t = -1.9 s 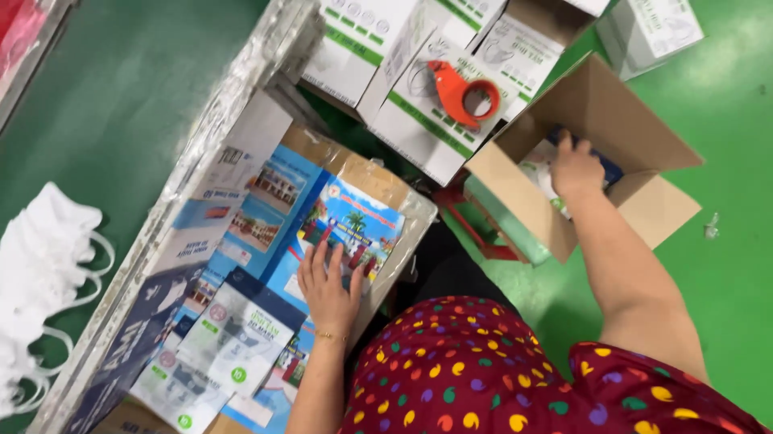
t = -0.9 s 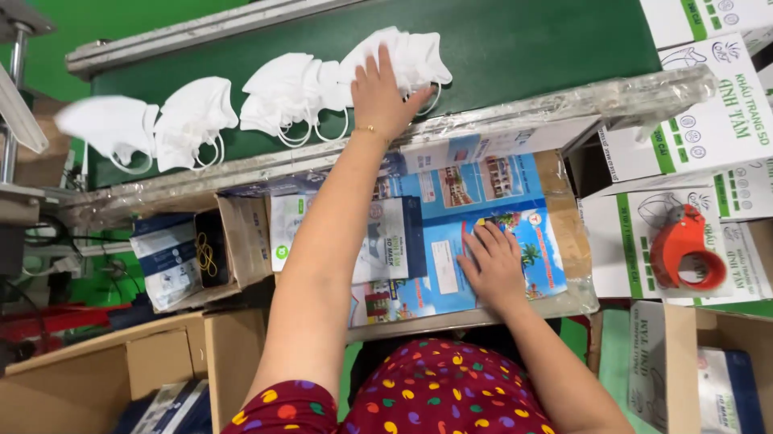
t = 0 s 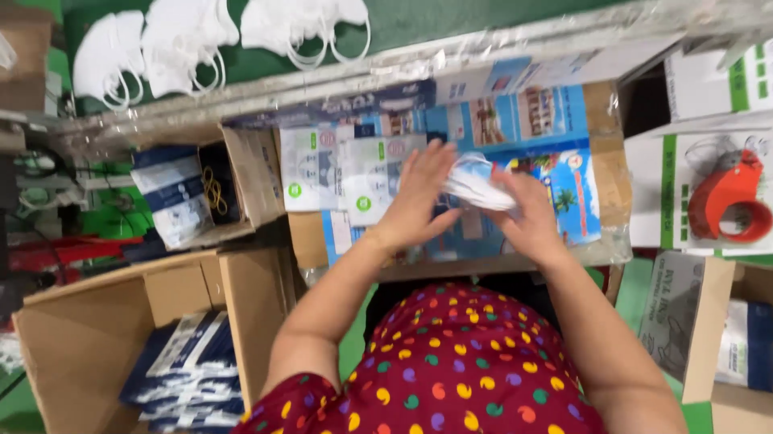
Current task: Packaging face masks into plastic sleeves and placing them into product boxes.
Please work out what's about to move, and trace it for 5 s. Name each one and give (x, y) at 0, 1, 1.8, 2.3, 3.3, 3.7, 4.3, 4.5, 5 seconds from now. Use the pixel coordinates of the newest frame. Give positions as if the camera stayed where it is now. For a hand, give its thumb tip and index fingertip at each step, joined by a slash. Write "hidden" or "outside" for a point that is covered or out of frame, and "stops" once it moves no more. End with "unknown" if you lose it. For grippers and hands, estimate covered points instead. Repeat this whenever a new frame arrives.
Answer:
stack of white face masks: (473, 184) (531, 158) (440, 208) (472, 188) hidden hidden hidden hidden hidden
stack of white face masks: (302, 22) (302, 22) (302, 22) (302, 22) (302, 22) (300, 28) (459, 177) (457, 199) (471, 209)
white and navy plastic sleeve: (384, 176) (391, 174) (375, 171) (427, 198) (436, 232) (532, 135) (517, 141) stops
left hand: (452, 206)/(444, 146) (430, 183)/(427, 159) (417, 186)/(410, 181) (441, 197)/(436, 180) (448, 203)/(441, 196) (349, 38)/(308, 4) (423, 199)/(418, 153) (415, 217)/(432, 164) (450, 218)/(465, 173)
right hand: (490, 204)/(496, 174) (533, 169)/(536, 149) (454, 212)/(457, 173) (466, 211)/(460, 199) (467, 207)/(463, 200) (556, 157)/(576, 134) (475, 193)/(485, 165) (468, 207)/(475, 176) (455, 220)/(459, 195)

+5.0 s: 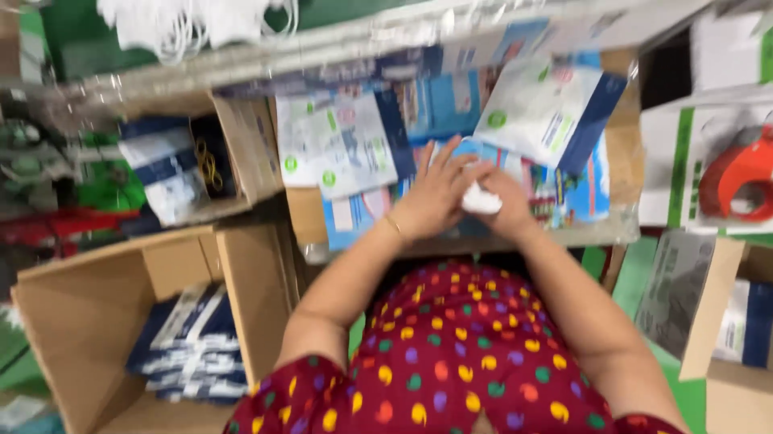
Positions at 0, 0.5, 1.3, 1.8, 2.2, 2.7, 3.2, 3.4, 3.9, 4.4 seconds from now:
stack of white face masks: (481, 199) (475, 180) (485, 181) (470, 196) hidden hidden hidden hidden hidden hidden
stack of white face masks: (242, 18) (242, 18) (242, 18) (242, 18) (242, 18) (242, 18) (242, 18) (278, 25) (406, 92) (435, 192)
white and navy plastic sleeve: (359, 142) (348, 153) (417, 173) (440, 214) (447, 223) (445, 227) (503, 157) (553, 135) stops
left hand: (459, 208)/(476, 162) (390, 161)/(382, 138) (445, 194)/(438, 192) (439, 178)/(436, 178) (445, 183)/(441, 177) (455, 213)/(447, 204) (394, 112)/(386, 91) (326, 30)/outside (390, 141)/(393, 114) (433, 215)/(429, 155)
right hand: (463, 211)/(469, 184) (496, 195)/(490, 174) (474, 185)/(481, 171) (470, 216)/(462, 202) (467, 219)/(467, 203) (467, 223)/(464, 199) (550, 161)/(545, 158) (572, 155)/(602, 131) (502, 174)/(540, 113) (458, 209)/(470, 170)

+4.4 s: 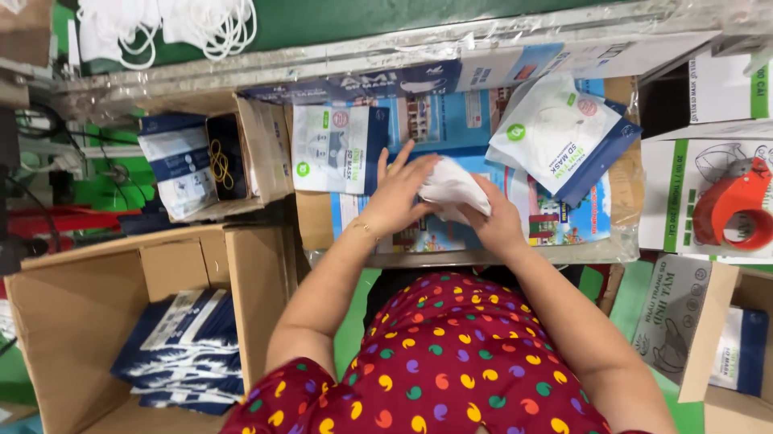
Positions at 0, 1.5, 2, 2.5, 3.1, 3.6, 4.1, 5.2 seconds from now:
stack of white face masks: (453, 187) (472, 184) (456, 198) (469, 199) (459, 202) hidden hidden hidden
stack of white face masks: (208, 22) (208, 22) (208, 22) (208, 22) (208, 22) (208, 22) (208, 22) outside
white and navy plastic sleeve: (339, 149) (332, 150) (405, 160) (431, 198) (445, 199) (453, 231) (499, 184) (523, 137)
left hand: (436, 215)/(437, 155) (364, 150)/(358, 140) (432, 201)/(424, 194) (441, 187)/(435, 164) (431, 181)/(425, 177) (448, 218)/(447, 210) (458, 184)/(453, 151) (336, 11)/outside
right hand: (462, 212)/(477, 174) (477, 210)/(475, 182) (463, 201)/(466, 186) (459, 223)/(455, 206) (453, 232)/(459, 201) (462, 229)/(464, 202) (545, 189)/(539, 186) (455, 224)/(453, 216)

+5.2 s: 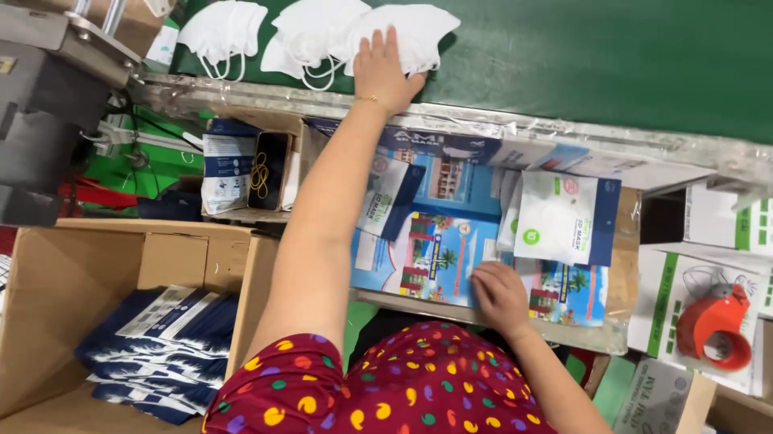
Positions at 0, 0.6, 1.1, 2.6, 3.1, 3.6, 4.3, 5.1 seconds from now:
stack of white face masks: (405, 36) (462, 215) (458, 259) (478, 240) hidden hidden hidden hidden
stack of white face masks: (312, 36) (312, 36) (312, 36) (312, 36) (312, 36) (312, 36) (406, 59) (448, 253)
white and navy plastic sleeve: (389, 197) (389, 197) (389, 197) (416, 226) (430, 255) (459, 278) (581, 211) (554, 218)
left hand: (420, 73)/(402, 16) (439, 241)/(444, 212) (451, 262)/(468, 213) (452, 250)/(446, 248) (444, 229)/(442, 230) (465, 267)/(464, 257) (435, 71)/(411, 41) (434, 271)/(440, 216)
right hand: (476, 282)/(477, 274) (481, 245)/(494, 214) (449, 269)/(467, 224) (470, 247)/(473, 243) (459, 291)/(460, 266) (473, 268)/(473, 257) (609, 222)/(632, 210) (460, 271)/(488, 231)

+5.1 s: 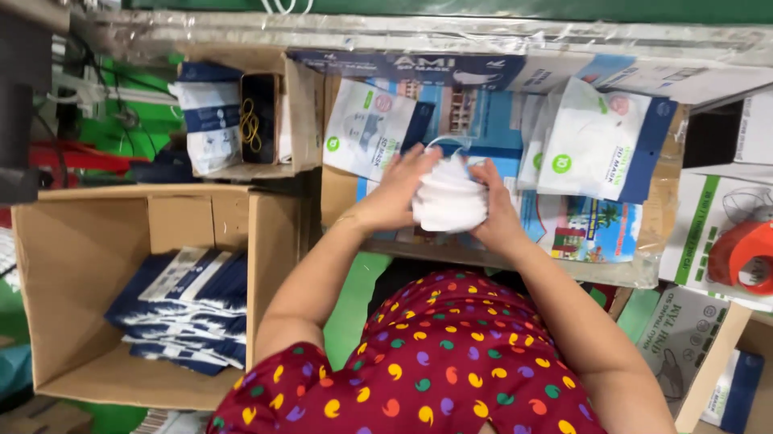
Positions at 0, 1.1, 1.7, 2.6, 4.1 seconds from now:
stack of white face masks: (449, 195) (465, 217) (429, 250) hidden hidden
white and navy plastic sleeve: (376, 130) (365, 136) (384, 145) (437, 223) (579, 168)
left hand: (436, 215)/(438, 154) (400, 169)/(412, 137) (412, 157)/(403, 159) (459, 205)/(459, 195) (547, 140)/(508, 98)
right hand: (464, 213)/(493, 166) (488, 226)/(470, 203) (454, 236)/(447, 219) (466, 239)/(464, 229) (588, 153)/(605, 147)

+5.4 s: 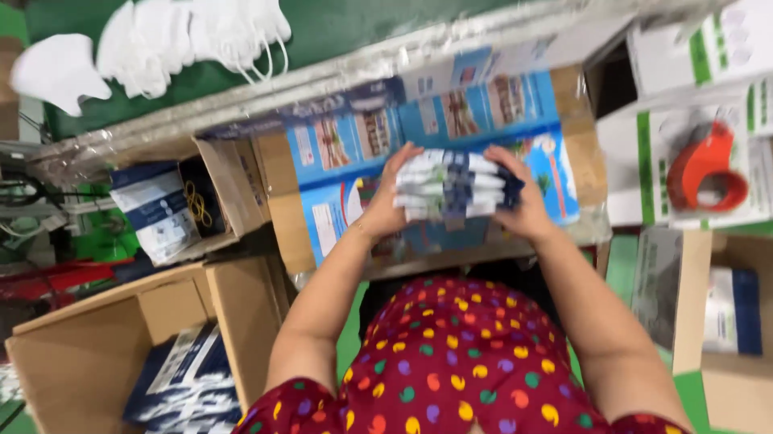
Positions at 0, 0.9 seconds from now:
white and navy plastic sleeve: (457, 187) (738, 275)
left hand: (434, 220)/(407, 144) (461, 203)/(456, 179)
right hand: (479, 205)/(496, 153) outside

